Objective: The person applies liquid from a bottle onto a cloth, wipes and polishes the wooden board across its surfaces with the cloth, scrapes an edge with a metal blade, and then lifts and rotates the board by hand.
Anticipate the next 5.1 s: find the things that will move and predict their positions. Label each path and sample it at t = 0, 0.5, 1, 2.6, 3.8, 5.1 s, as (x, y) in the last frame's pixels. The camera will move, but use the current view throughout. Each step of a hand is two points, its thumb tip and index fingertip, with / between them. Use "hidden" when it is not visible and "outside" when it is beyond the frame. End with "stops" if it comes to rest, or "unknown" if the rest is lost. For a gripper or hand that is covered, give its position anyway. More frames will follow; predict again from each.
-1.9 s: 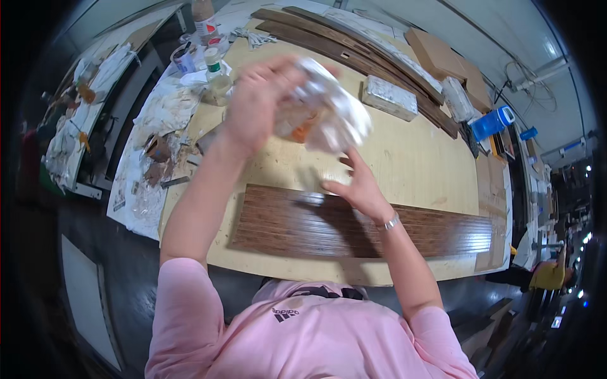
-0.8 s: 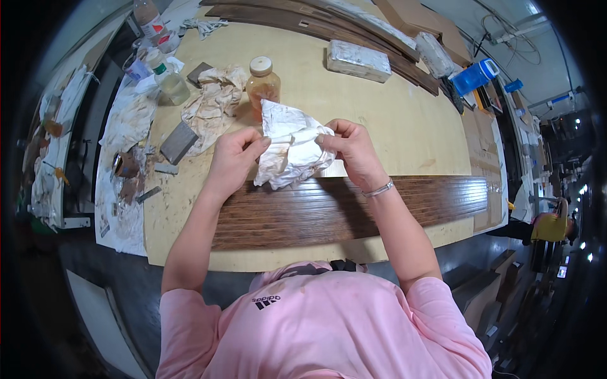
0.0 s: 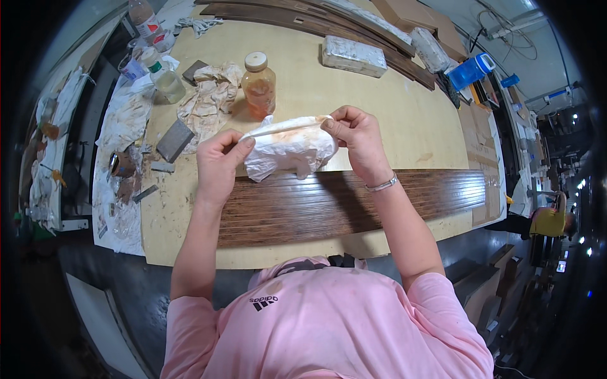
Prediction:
white stained cloth: (289, 147) (278, 143) (243, 164) (242, 147) (356, 179) (455, 173)
bottle of amber liquid: (258, 86) (258, 86) (258, 86) (286, 98) (242, 78) (242, 78)
grooved dark wooden board: (346, 205) (346, 205) (346, 205) (346, 205) (401, 197) (463, 189)
left hand: (254, 142)/(252, 148) (224, 124)/(221, 99) (230, 173)/(230, 142) (224, 142)/(231, 129) (350, 177)/(346, 155) (454, 196)/(464, 178)
right hand: (324, 123)/(326, 124) (314, 130)/(305, 126) (271, 101)/(283, 77) (305, 111)/(294, 85) (445, 211)/(450, 167) (478, 176)/(473, 165)

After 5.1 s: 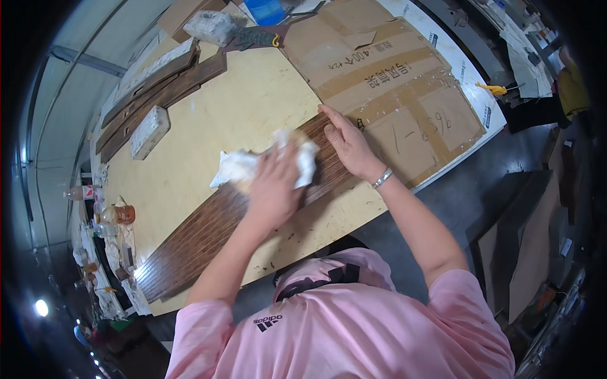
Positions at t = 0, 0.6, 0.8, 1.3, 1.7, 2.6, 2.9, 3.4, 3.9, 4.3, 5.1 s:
white stained cloth: (266, 163) (238, 172) (260, 148) (281, 162) (269, 171) (190, 232) (164, 239) (172, 241) (171, 256) (163, 271) (178, 290)
grooved dark wooden board: (242, 204) (238, 213) (231, 212) (237, 211) (243, 204) (218, 230) (215, 232) (209, 238) stops
left hand: (299, 187)/(298, 152) (279, 180)/(274, 152) (314, 151)/(311, 125) (326, 193)/(335, 165) (305, 204)/(314, 179) (208, 228)/(206, 221) (192, 235)/(183, 223) (201, 236)/(188, 221) (200, 249)/(186, 238) (188, 260)/(178, 251) (194, 278)/(190, 269)
right hand: (324, 128)/(324, 108) (326, 125)/(326, 107) (322, 119)/(321, 105) (341, 110)/(327, 105) (341, 170)/(318, 110) (287, 221)/(234, 180) (276, 225)/(235, 191) (277, 225)/(240, 195) (283, 221)/(243, 192) stops

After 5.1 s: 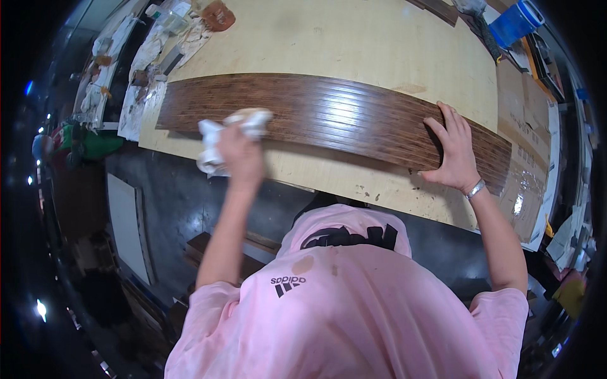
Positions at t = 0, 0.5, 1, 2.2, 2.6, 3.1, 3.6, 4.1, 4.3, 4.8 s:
white stained cloth: (228, 137) (194, 125) (183, 107) (149, 98) (141, 124) (136, 130) (124, 138) (143, 133) (147, 144) (162, 130)
grooved dark wooden board: (337, 114) (330, 111) (303, 110) (283, 111) (284, 106) (277, 105) (279, 102) (280, 105) (272, 108) (271, 109)
left hand: (264, 140)/(269, 127) (208, 122)/(214, 109) (248, 103)/(274, 96) (189, 97)/(193, 90) (160, 119)/(166, 116) (161, 123)/(167, 117) (160, 134)/(156, 126) (169, 125)/(164, 122) (160, 124)/(158, 122) (166, 124)/(162, 124)
right hand: (424, 171)/(428, 119) (426, 169)/(429, 118) (351, 129)/(369, 84) (328, 115)/(334, 84) (336, 117)/(342, 81) (340, 150)/(328, 89) (336, 151)/(334, 90) (335, 150)/(324, 89) (336, 149)/(319, 88) unknown

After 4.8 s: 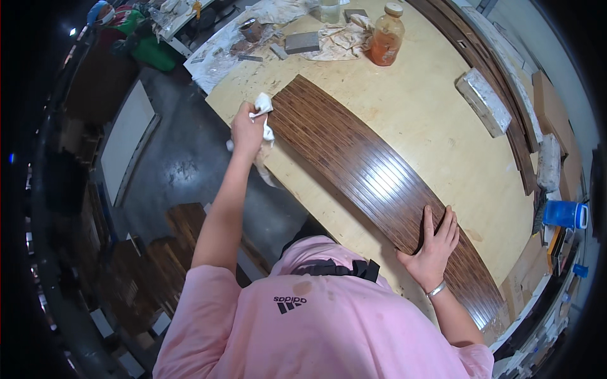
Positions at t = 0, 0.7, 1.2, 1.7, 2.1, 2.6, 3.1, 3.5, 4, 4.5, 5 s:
white stained cloth: (263, 123) (247, 133) (240, 119) (241, 126) (241, 126) (226, 100) (217, 64) stops
grooved dark wooden board: (376, 182) (377, 184) (380, 184) (381, 183) (385, 184) (383, 177) (363, 162) (355, 161) (357, 160) stops
gray sanding block: (302, 43) (302, 43) (302, 43) (302, 43) (302, 43) (302, 43) (304, 41) (273, 74) (251, 106) (256, 117) (236, 114)
left hand: (255, 106)/(248, 100) (247, 105)/(248, 99) (252, 108)/(256, 101) (250, 113)/(252, 106) (252, 111)/(254, 105) (243, 97)/(248, 91) (304, 50)/(300, 40) (270, 93)/(286, 58) (252, 127)/(261, 98) (247, 131)/(259, 104) (237, 127)/(248, 103)

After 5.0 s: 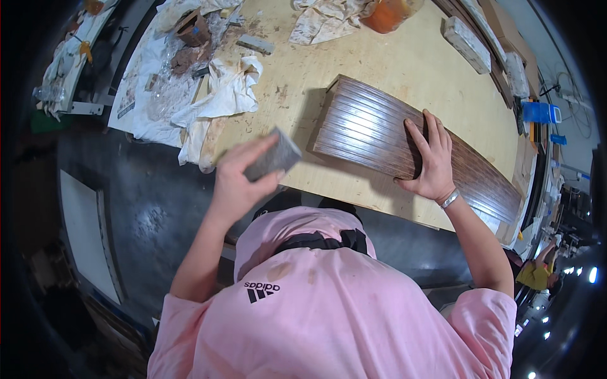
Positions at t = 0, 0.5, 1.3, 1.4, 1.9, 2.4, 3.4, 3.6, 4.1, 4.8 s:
white stained cloth: (221, 99) (221, 99) (247, 130) (232, 135) (284, 92) (311, 68) (302, 51) (296, 54) (303, 53) (325, 71)
bottle of amber liquid: (391, 13) (391, 13) (391, 13) (391, 13) (391, 13) (391, 13) (391, 13) (391, 13) outside (381, 42)
grooved dark wooden board: (427, 148) (431, 151) (438, 156) stops
gray sanding block: (273, 157) (355, 17) (355, 17) (355, 17) (355, 17) (355, 17) (344, 17) (271, 30) stops
left hand: (278, 172)/(275, 133) (272, 55)/(262, 32) (210, 83)/(213, 87) (207, 72)/(211, 77) (283, 36)/(289, 40) (288, 39)/(271, 9) (283, 78)/(283, 66) (284, 77)/(284, 65) (291, 66)/(290, 54) (296, 48)/(304, 45)

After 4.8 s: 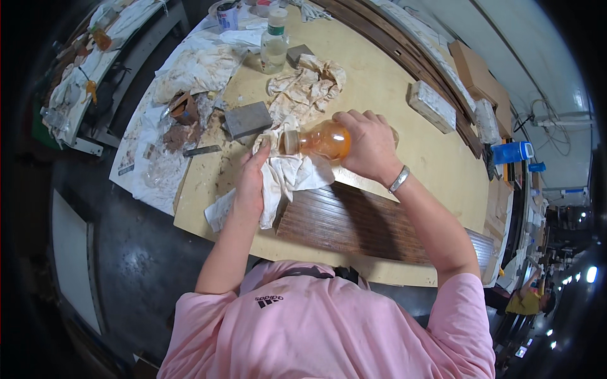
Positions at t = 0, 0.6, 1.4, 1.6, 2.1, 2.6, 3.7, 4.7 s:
white stained cloth: (285, 172) (285, 174) (252, 189) (251, 192) (298, 208) (282, 186) (338, 242) (248, 255)
bottle of amber liquid: (334, 140) (353, 133) (378, 77) stops
grooved dark wooden board: (384, 227) (384, 227) (384, 227) (384, 227) (398, 232) (406, 235) hidden (419, 235)
left hand: (267, 143)/(275, 137) (267, 145)/(275, 139) (221, 176)/(230, 168) (223, 176)/(229, 163) (330, 242)/(352, 224) (308, 207)/(322, 185) (350, 246)/(360, 226) (230, 228)/(219, 217)
right hand: (342, 153)/(336, 124) (371, 139)/(359, 118) (366, 86)/(378, 71) (377, 97)/(400, 89) (364, 251)/(378, 198) (357, 244)/(375, 195) unknown

